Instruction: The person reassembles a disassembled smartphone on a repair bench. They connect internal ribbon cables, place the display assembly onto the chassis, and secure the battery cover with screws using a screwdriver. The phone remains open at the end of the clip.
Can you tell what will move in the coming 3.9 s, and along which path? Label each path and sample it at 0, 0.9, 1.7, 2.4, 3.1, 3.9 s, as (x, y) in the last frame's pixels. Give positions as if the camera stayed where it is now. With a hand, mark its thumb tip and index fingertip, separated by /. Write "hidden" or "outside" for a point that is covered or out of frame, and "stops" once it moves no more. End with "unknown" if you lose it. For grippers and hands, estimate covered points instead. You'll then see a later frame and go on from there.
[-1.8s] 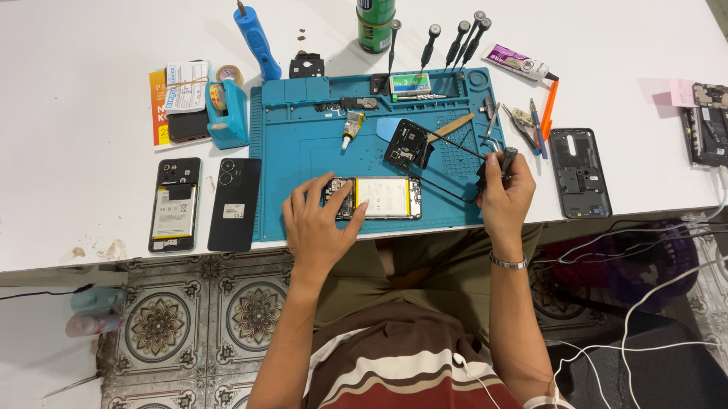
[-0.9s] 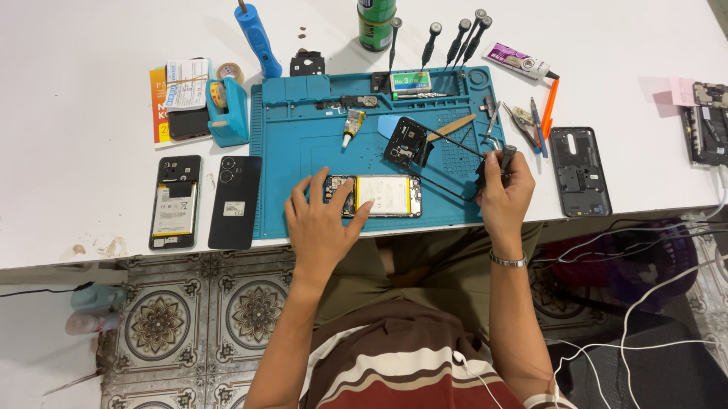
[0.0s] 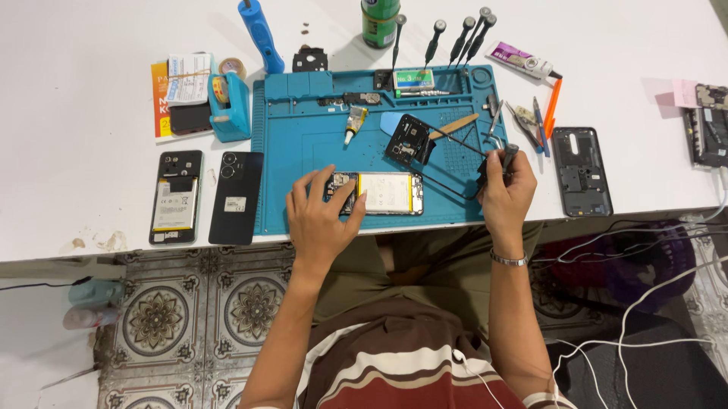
black phone inner frame cover: (440, 158) (440, 158) (437, 158) (440, 156) (441, 159) (389, 187)
dark precision screwdriver: (508, 159) (509, 159) (506, 159) (511, 159) (509, 159) (456, 163)
left hand: (362, 196)/(350, 185) (370, 200)/(350, 184) (368, 194)/(350, 188) (359, 188)/(352, 185) (361, 189)/(348, 176) (370, 223)/(344, 157)
right hand: (493, 152)/(488, 160) (493, 153)/(488, 161) (491, 153)/(487, 162) (498, 153)/(492, 160) (496, 151)/(491, 161) (441, 165)/(438, 168)

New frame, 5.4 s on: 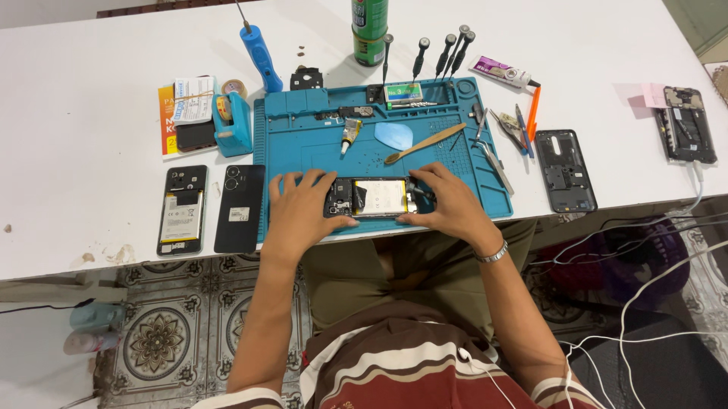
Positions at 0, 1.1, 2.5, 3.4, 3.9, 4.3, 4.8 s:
open smartphone with white and yellow battery: (372, 197) (371, 193) (372, 194) (374, 194) (375, 196) (377, 197) (386, 193)
black phone inner frame cover: (373, 197) (371, 193) (369, 194) (372, 194) (373, 196) (374, 197) (358, 208)
dark precision screwdriver: (419, 191) (423, 194) (404, 181) (399, 188) (410, 183) (416, 186) (429, 152)
left hand: (356, 228)/(331, 176) (355, 227)/(339, 178) (345, 223)/(342, 174) (357, 222)/(345, 175) (356, 229)/(344, 174) (361, 211)/(347, 185) (365, 167)/(361, 185)
right hand: (402, 221)/(414, 172) (402, 214)/(407, 166) (405, 217)/(406, 177) (408, 211)/(406, 183) (408, 220)/(404, 168) (401, 209)/(404, 161) (413, 151)/(407, 165)

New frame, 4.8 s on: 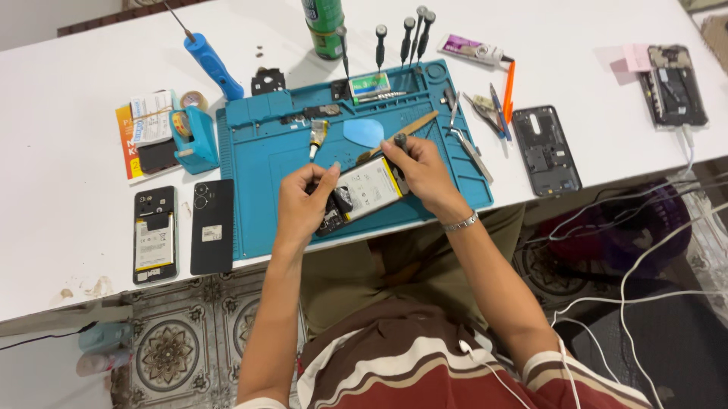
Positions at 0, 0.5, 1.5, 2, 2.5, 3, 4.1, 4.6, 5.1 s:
open smartphone with white and yellow battery: (361, 193) (355, 169) (373, 151) (372, 152) (365, 163) (349, 147) (336, 182) stops
black phone inner frame cover: (334, 211) (322, 182) (353, 179) (352, 181) (372, 194) (373, 173) (364, 207) (364, 191) (371, 195)
dark precision screwdriver: (402, 144) (408, 146) (420, 150) (420, 149) (410, 151) (412, 154) (392, 174) (403, 164) (402, 167)
left hand: (336, 169)/(335, 187) (291, 163)/(328, 159) (377, 196)/(375, 192) (376, 193)/(374, 184) (340, 164)/(354, 154) (358, 181)/(330, 145) (340, 173)/(341, 162) (296, 168)/(323, 154) (349, 196)/(342, 164)
right hand: (385, 145)/(381, 160) (401, 127)/(393, 146) (402, 149)/(400, 148) (401, 144)/(394, 138) (398, 146)/(380, 147) (394, 153)/(387, 159) (377, 181)/(374, 191) (383, 165)/(378, 178) (391, 172)/(379, 181)

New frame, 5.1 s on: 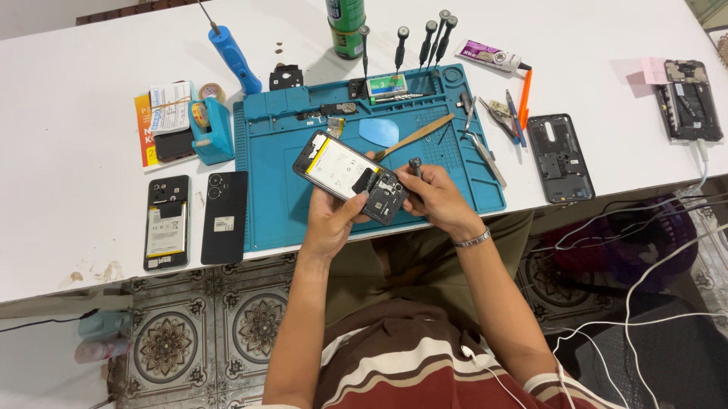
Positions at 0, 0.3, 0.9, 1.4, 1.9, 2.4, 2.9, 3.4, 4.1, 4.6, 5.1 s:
open smartphone with white and yellow battery: (349, 175) (348, 173) (358, 187) (376, 217) (379, 218) (341, 162) (383, 181) (384, 171) (390, 177) (395, 181) (338, 154)
black phone inner frame cover: (383, 195) (384, 191) (380, 220) (375, 256) (375, 258) (379, 170) (409, 155) (398, 140) (402, 144) (409, 149) (320, 127)
dark precision screwdriver: (415, 169) (415, 167) (408, 185) (420, 168) (426, 168) (418, 169) (456, 155) (438, 160) (442, 158) (449, 154) (416, 173)
left hand: (362, 194)/(357, 163) (361, 190)/(354, 159) (336, 180)/(358, 169) (349, 186)/(386, 183) (360, 188)/(390, 180) (329, 172)/(331, 142) (364, 198)/(352, 162) (373, 195)/(368, 156) (396, 219)/(386, 173) (391, 217)/(387, 173) (348, 172)/(343, 151)
right hand: (404, 173)/(391, 181) (404, 164)/(398, 179) (394, 190)/(400, 206) (408, 164)/(405, 184) (411, 162)/(410, 186) (401, 167)/(398, 187) (442, 141)/(434, 154) (419, 153)/(412, 155) (426, 148)/(425, 165) (439, 142)/(424, 161) (383, 189)/(386, 161)

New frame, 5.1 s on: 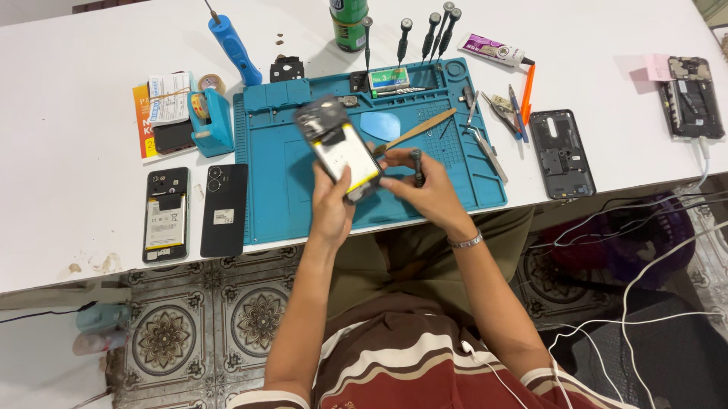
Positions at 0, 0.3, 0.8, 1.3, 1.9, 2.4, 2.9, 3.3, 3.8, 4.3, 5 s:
open smartphone with white and yellow battery: (339, 148) (346, 148) (354, 196) (366, 194) stops
black phone inner frame cover: (322, 119) (320, 127) (321, 195) (333, 195) stops
dark precision screwdriver: (417, 168) (401, 175) (398, 184) (408, 179) (448, 133) (430, 138) (349, 123) (370, 144) (380, 155) stops
left hand: (349, 166)/(344, 145) (346, 175)/(341, 154) (345, 226)/(304, 174) (357, 225)/(323, 174) (360, 226)/(327, 181) (374, 190)/(345, 161) (366, 188)/(336, 166) (361, 187)/(346, 169) (356, 189)/(351, 185) stops
right hand: (384, 183)/(387, 155) (364, 204)/(383, 146) (393, 227)/(387, 173) (407, 220)/(396, 169) (441, 130)/(453, 109) (420, 151)/(439, 112) (347, 139)/(350, 99) (366, 156)/(383, 115) (375, 167)/(397, 134) stops

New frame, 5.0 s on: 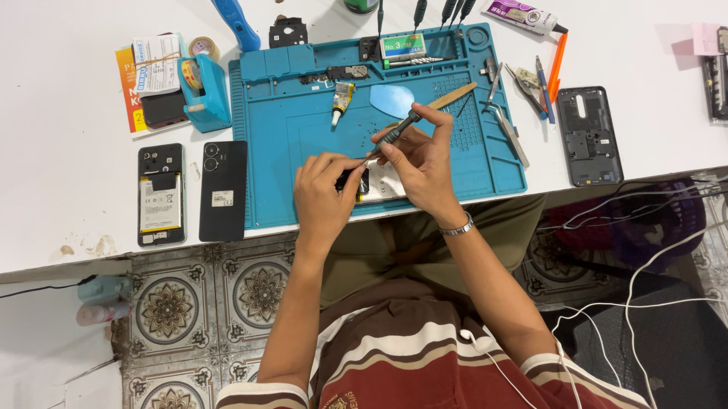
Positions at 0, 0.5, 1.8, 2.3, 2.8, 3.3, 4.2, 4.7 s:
dark precision screwdriver: (392, 135) (393, 135) (394, 134) (393, 135) (431, 120) (440, 130) (431, 138) (431, 134)
left hand: (362, 168)/(359, 166) (363, 169)/(359, 165) (368, 170)/(361, 165) (369, 172)/(362, 167) (380, 177)/(359, 153) (429, 197)/(418, 177) (421, 194)/(416, 181) (394, 176)/(393, 160)
right hand: (387, 147)/(410, 109) (385, 147)/(410, 109) (388, 145)/(412, 107) (387, 147)/(411, 110) (420, 130)/(459, 97) (433, 138)/(457, 110) (431, 145)/(445, 119) (421, 151)/(440, 117)

